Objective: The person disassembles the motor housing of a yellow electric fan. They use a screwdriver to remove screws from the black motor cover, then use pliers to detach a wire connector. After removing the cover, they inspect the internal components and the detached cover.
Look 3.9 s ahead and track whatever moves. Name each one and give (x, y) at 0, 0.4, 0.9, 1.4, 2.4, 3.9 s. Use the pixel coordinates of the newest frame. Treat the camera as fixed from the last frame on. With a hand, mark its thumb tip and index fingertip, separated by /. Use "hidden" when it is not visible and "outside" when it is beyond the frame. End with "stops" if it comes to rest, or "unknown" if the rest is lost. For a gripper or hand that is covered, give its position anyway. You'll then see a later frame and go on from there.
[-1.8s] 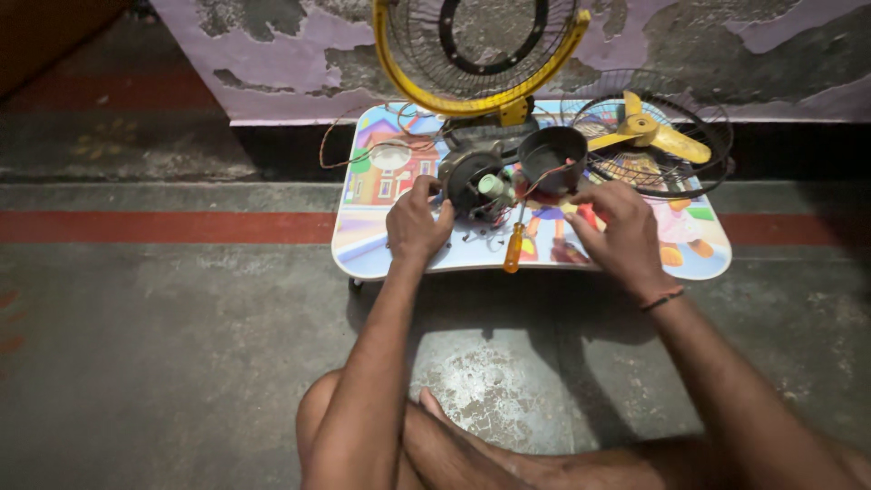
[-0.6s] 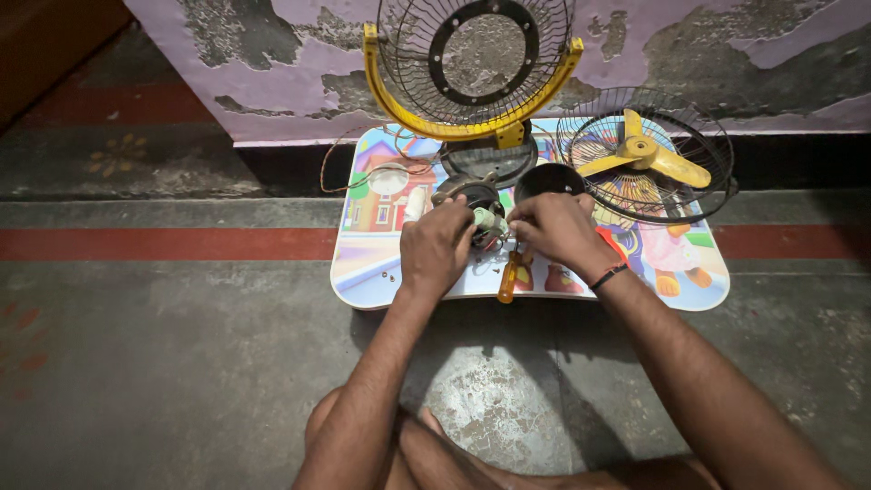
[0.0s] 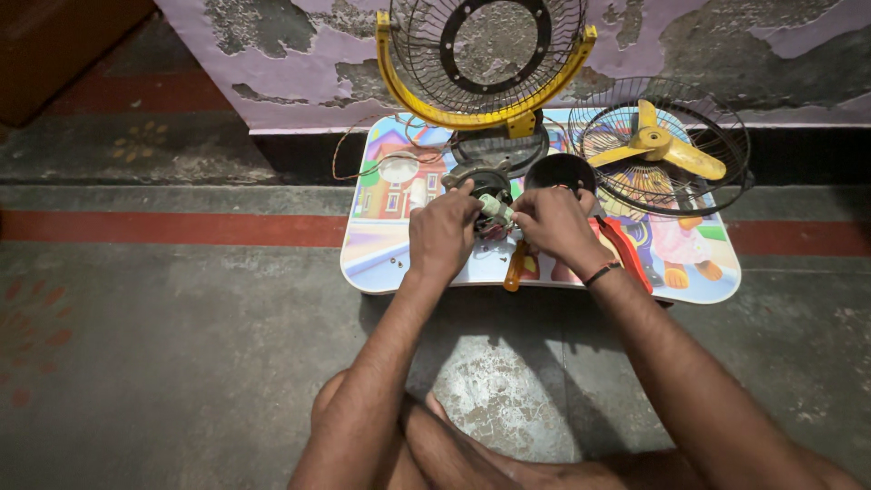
left hand: (473, 212)/(477, 207) (478, 216)/(473, 193) (473, 212)/(468, 198) (474, 214)/(470, 200) (504, 279)/(480, 241) (476, 234)/(471, 220)
right hand: (515, 216)/(517, 216) (521, 218)/(523, 190) (508, 221)/(509, 191) (502, 231)/(493, 195) (493, 217)/(490, 169) (512, 246)/(515, 203)

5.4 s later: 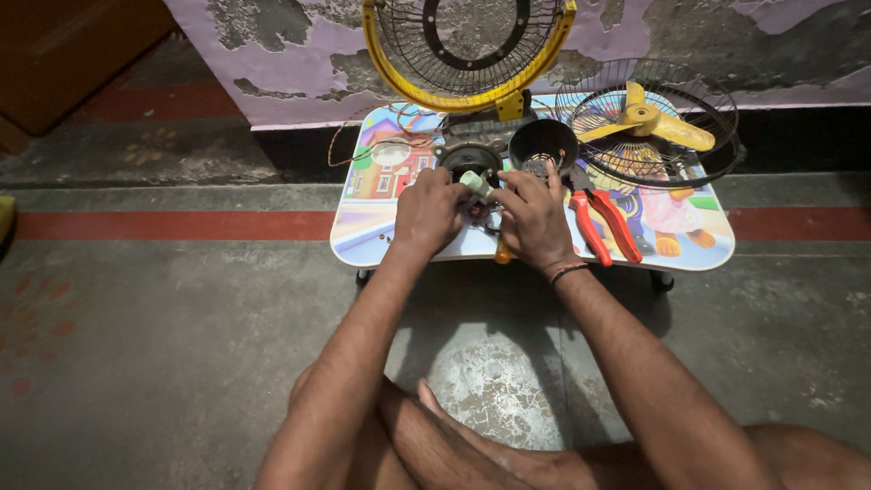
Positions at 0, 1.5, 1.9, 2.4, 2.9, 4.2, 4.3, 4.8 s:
pale green cylindrical capacitor: (476, 184) (478, 181) (480, 182) (485, 181) (490, 181) (515, 200) (518, 200) (492, 216)
left hand: (456, 205)/(465, 196) (456, 202)/(456, 183) (468, 208)/(464, 175) (469, 191)/(467, 175) (467, 208)/(468, 172) (449, 209)/(449, 196) (459, 221)/(460, 210) (490, 224)/(483, 204)
right hand: (506, 216)/(494, 197) (499, 214)/(500, 188) (512, 217)/(500, 180) (481, 214)/(497, 185) (490, 200)/(507, 186) (514, 216)/(523, 189) (510, 213)/(520, 193) (496, 232)/(505, 200)

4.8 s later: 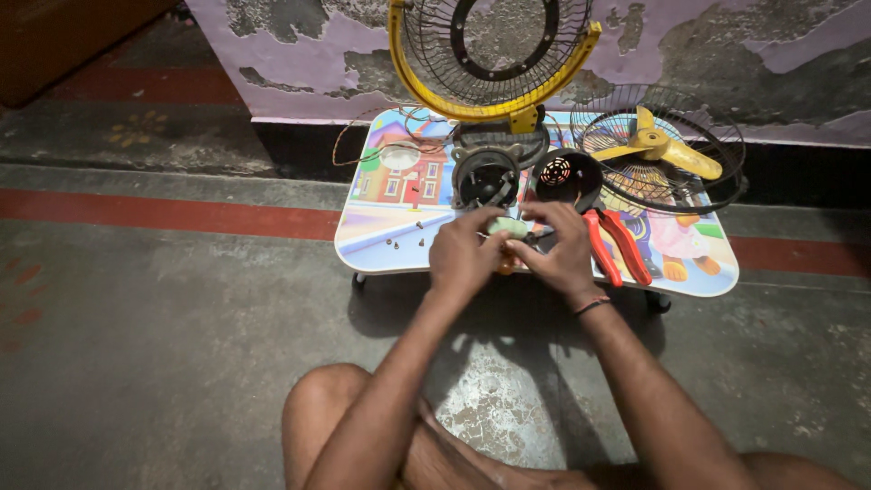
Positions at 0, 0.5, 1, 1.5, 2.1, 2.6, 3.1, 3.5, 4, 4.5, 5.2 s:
black round fan motor: (485, 181) (485, 181) (485, 181) (485, 181) (485, 181) (485, 181) (487, 178) (496, 178) (493, 182) (487, 180) (503, 192)
pale green cylindrical capacitor: (509, 227) (463, 231) (448, 234) stops
bunch of thin red and black wires: (503, 238) (500, 238) (497, 235) (488, 232) (486, 234) (481, 235) (462, 224) stops
left hand: (507, 235)/(500, 214) (444, 231)/(456, 243) (425, 227)/(447, 251) (422, 229)/(443, 253) (426, 248)/(424, 234) (424, 211)/(421, 208) (458, 185)/(452, 167) (461, 189)/(458, 165) (460, 199)/(449, 187) (463, 213)/(449, 201) (468, 215)/(448, 189)
right hand: (513, 243)/(524, 213) (536, 227)/(531, 209) (534, 227)/(527, 211) (515, 234)/(517, 213) (514, 231)/(518, 224) (519, 233)/(520, 218) (523, 176)/(524, 167) (510, 170)/(516, 183) (505, 166)/(518, 167) (495, 189)/(488, 171) (501, 160)/(500, 144)

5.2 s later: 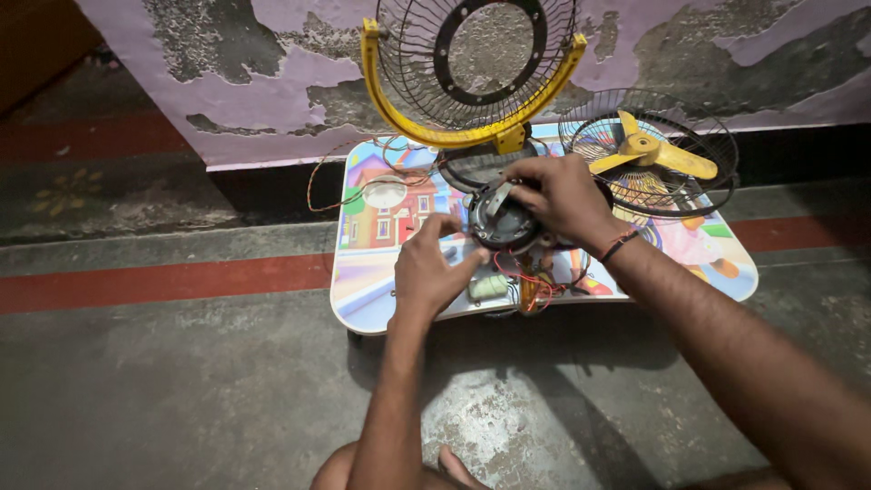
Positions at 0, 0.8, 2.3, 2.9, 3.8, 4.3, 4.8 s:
black round fan motor: (502, 218) (488, 215) (481, 219) stops
left hand: (483, 254)/(455, 228) (475, 239)/(454, 198) (468, 249)/(440, 192) (477, 253)/(439, 213) (467, 270)/(440, 219) (445, 247)/(431, 229) (479, 311)/(466, 277)
right hand: (512, 191)/(507, 175) (510, 194)/(508, 188) (510, 223)/(502, 207) (508, 213)/(497, 189) (506, 242)/(498, 215) (529, 233)/(527, 215) (513, 266)/(513, 260)

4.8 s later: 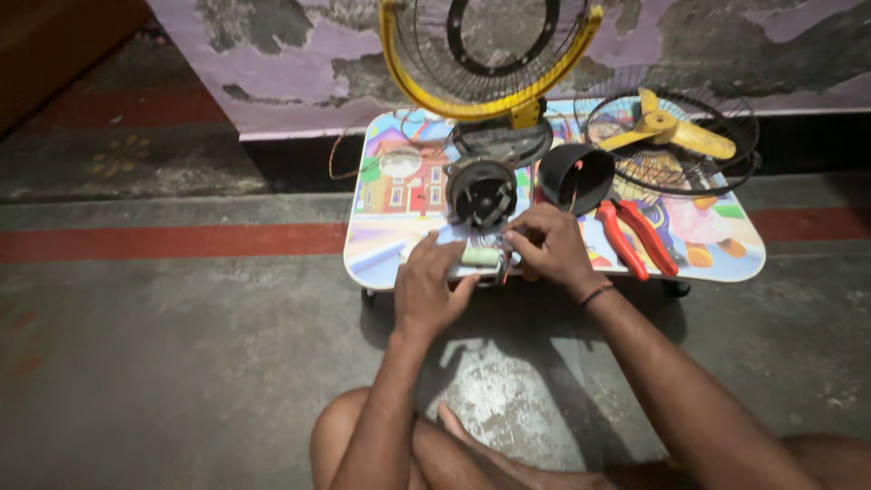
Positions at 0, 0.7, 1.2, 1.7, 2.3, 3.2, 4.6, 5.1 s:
pale green cylindrical capacitor: (479, 256) (450, 247) (446, 248) (459, 249) (451, 249) (462, 246) (517, 210) (497, 199)
bunch of thin red and black wires: (508, 253) (497, 251) (495, 249) (504, 251) (506, 244) (508, 246) (511, 232) (507, 228)
left hand: (474, 276)/(463, 244) (447, 262)/(437, 236) (443, 266)/(432, 240) (457, 259)/(442, 241) (452, 260)/(438, 239) (453, 263)/(444, 241) (481, 220)/(468, 199) (493, 213)/(494, 171)
right hand: (509, 236)/(511, 231) (512, 235)/(508, 236) (518, 229)/(511, 233) (538, 247)/(528, 219) (552, 209)/(550, 208) (544, 237)/(547, 218) (528, 227)/(539, 209) (511, 218)/(523, 192)

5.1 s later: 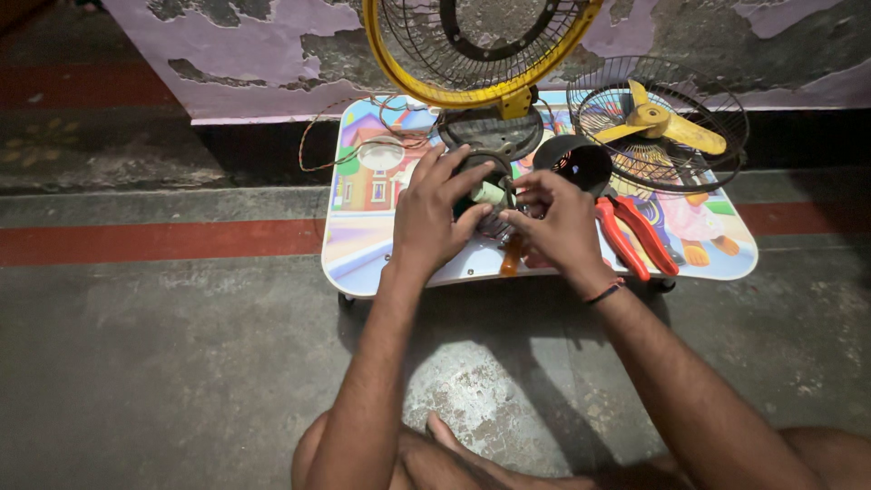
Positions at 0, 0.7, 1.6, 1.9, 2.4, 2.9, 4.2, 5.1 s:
bunch of thin red and black wires: (501, 226) (510, 219) (505, 221) (522, 208) (525, 209) (522, 204) (512, 213) (506, 214)
left hand: (486, 210)/(489, 164) (492, 206)/(491, 174) (495, 209)/(491, 171) (494, 206)/(487, 170) (493, 206)/(488, 170) (493, 206)/(488, 169) (493, 205)/(489, 169) (468, 206)/(484, 172)
right hand: (503, 215)/(516, 186) (526, 225)/(526, 212) (508, 211)/(516, 203) (555, 189)/(560, 170) (586, 184)/(577, 174) (548, 202)/(563, 187) (533, 217)/(533, 211) (503, 212)/(515, 167)

